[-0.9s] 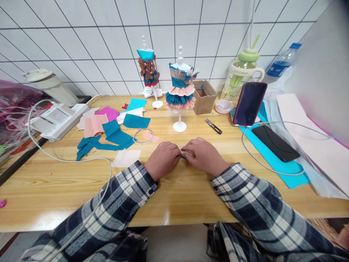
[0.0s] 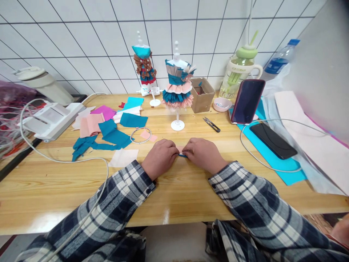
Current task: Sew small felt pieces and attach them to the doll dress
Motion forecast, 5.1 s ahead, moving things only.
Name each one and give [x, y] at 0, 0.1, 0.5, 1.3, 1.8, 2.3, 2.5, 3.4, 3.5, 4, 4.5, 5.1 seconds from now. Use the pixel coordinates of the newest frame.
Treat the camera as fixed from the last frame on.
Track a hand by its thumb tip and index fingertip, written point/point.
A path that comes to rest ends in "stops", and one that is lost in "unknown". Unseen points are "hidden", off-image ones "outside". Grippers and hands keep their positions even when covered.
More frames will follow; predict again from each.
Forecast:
small pink felt piece: [181, 151] [181, 152] [181, 152] [179, 152] [180, 153] [180, 153] [180, 146] [178, 144] [178, 143] [172, 134] [173, 133] [180, 136]
small teal felt piece: [183, 156] [182, 156] [182, 154] [179, 154] [180, 154] [180, 150] [180, 148] [178, 147] [178, 146] [173, 138] [174, 136] [181, 139]
left hand: [178, 153]/[179, 155] [178, 154]/[179, 155] [177, 154]/[178, 156] [178, 153]/[179, 154] [178, 154]/[178, 155] [179, 154]/[179, 155] [178, 151]/[179, 143] [171, 149]/[173, 150] [171, 147]/[172, 149] [169, 141]/[169, 143] [168, 140]/[169, 142] [174, 144]/[174, 146]
right hand: [185, 151]/[184, 153] [185, 152]/[184, 153] [182, 154]/[181, 153] [183, 152]/[182, 154] [183, 152]/[184, 154] [184, 153]/[184, 154] [185, 148]/[186, 150] [203, 131]/[202, 124] [212, 126]/[211, 122] [202, 136]/[202, 134] [179, 143]/[178, 145] [177, 142]/[178, 145]

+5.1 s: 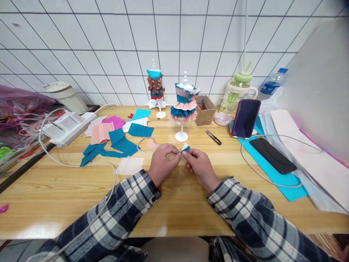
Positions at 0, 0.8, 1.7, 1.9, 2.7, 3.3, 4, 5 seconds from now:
small pink felt piece: [185, 146] [185, 148] [191, 169] [193, 177] [184, 165] [184, 150] [188, 154] [189, 157]
small teal felt piece: [186, 149] [186, 151] [190, 176] [191, 184] [188, 166] [186, 153] [186, 149] [188, 154]
left hand: [180, 154]/[180, 155] [181, 154]/[181, 155] [181, 167]/[187, 169] [183, 173]/[191, 176] [182, 167]/[182, 168] [183, 156]/[183, 158] [186, 159]/[187, 162] [185, 158]/[181, 167]
right hand: [183, 152]/[183, 155] [183, 154]/[185, 159] [187, 166]/[186, 166] [189, 173]/[186, 174] [186, 165]/[186, 165] [187, 159]/[187, 160] [186, 157]/[187, 157] [188, 161]/[189, 150]

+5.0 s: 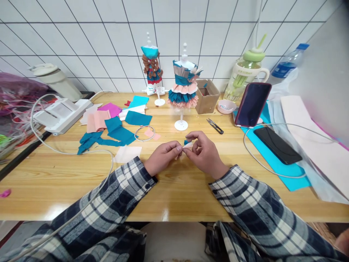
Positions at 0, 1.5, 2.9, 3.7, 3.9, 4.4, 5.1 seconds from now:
small pink felt piece: [187, 146] [182, 141] [183, 147] stops
small teal felt piece: [186, 143] [181, 137] [183, 140] [184, 143] [185, 141] stops
left hand: [183, 147]/[179, 157] [180, 144]/[178, 151] [180, 145]/[177, 142] [181, 147]/[172, 142] [181, 145]/[176, 141] [182, 147]/[178, 141] [177, 139]/[179, 138]
right hand: [185, 150]/[187, 138] [191, 146]/[184, 138] [185, 144]/[185, 137] [184, 146]/[184, 139] [185, 146]/[187, 138] [185, 148]/[185, 139] [186, 145]/[187, 136]

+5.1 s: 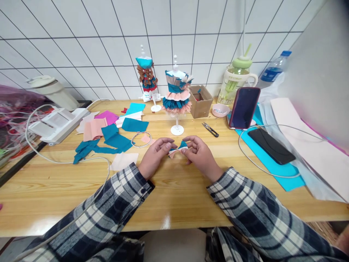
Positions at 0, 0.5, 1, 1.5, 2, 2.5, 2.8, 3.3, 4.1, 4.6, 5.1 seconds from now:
black thread snips: [210, 130] [210, 130] [210, 130] [210, 130] [210, 130] [207, 127] [208, 135] [177, 148] [176, 152] stops
small pink felt piece: [178, 151] [179, 152] [177, 153] [178, 153] [176, 155] [175, 152] [175, 150] [169, 143] [174, 149] stops
small teal felt piece: [182, 146] [180, 149] [176, 152] [176, 155] [177, 158] [176, 149] [175, 147] [168, 141] [175, 147] stops
left hand: [172, 144]/[175, 143] [177, 151]/[175, 156] [179, 154]/[179, 155] [178, 153]/[180, 156] [178, 152]/[179, 160] [176, 150]/[176, 155] [175, 149]/[176, 153] [170, 142]/[171, 147] [174, 148]/[175, 151] [175, 149]/[176, 153] [175, 149]/[176, 154]
right hand: [181, 150]/[183, 141] [179, 155]/[176, 148] [179, 154]/[176, 148] [180, 152]/[177, 151] [180, 155]/[176, 155] [206, 132]/[206, 127] [209, 137]/[210, 134] [180, 150]/[176, 152] [178, 151]/[179, 158] stops

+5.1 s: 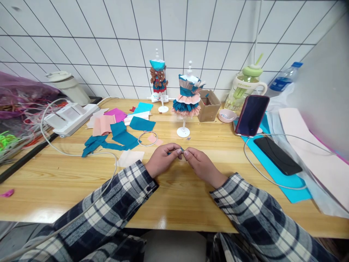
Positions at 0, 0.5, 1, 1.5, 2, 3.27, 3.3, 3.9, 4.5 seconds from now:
black thread snips: [183, 154] [193, 150] [199, 149] [196, 150] [198, 150] [185, 153] [185, 153] [188, 146] hidden
small teal felt piece: [182, 150] [184, 152] [180, 143] [183, 145] hidden [183, 151] [183, 151] [181, 155] [179, 159]
left hand: [182, 151]/[182, 155] [184, 151]/[183, 162] [183, 148]/[188, 149] [185, 154]/[185, 153] [186, 157]/[189, 155] [182, 152]/[183, 155] [182, 152]/[183, 155] [180, 147]/[183, 152] [183, 151]/[184, 142]
right hand: [184, 152]/[185, 161] [185, 155]/[185, 151] [189, 149]/[192, 149] [183, 156]/[185, 147] [186, 154]/[189, 154] [185, 154]/[187, 161] [185, 154]/[187, 161] [189, 148]/[189, 154] [187, 150]/[185, 150]

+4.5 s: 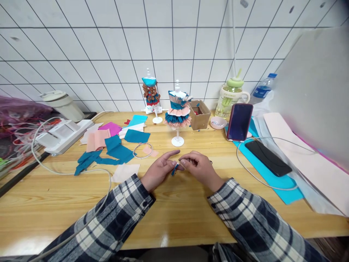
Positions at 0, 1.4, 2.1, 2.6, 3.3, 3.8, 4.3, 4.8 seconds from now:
small teal felt piece: [174, 170] [177, 164] [177, 166] [179, 169] [179, 166] stops
left hand: [178, 161]/[179, 152] [179, 164]/[177, 163] [179, 164]/[177, 163] [180, 165]/[180, 167] [179, 164]/[180, 164] [181, 166]/[180, 160] [178, 162]/[176, 163] [178, 160]/[176, 158]

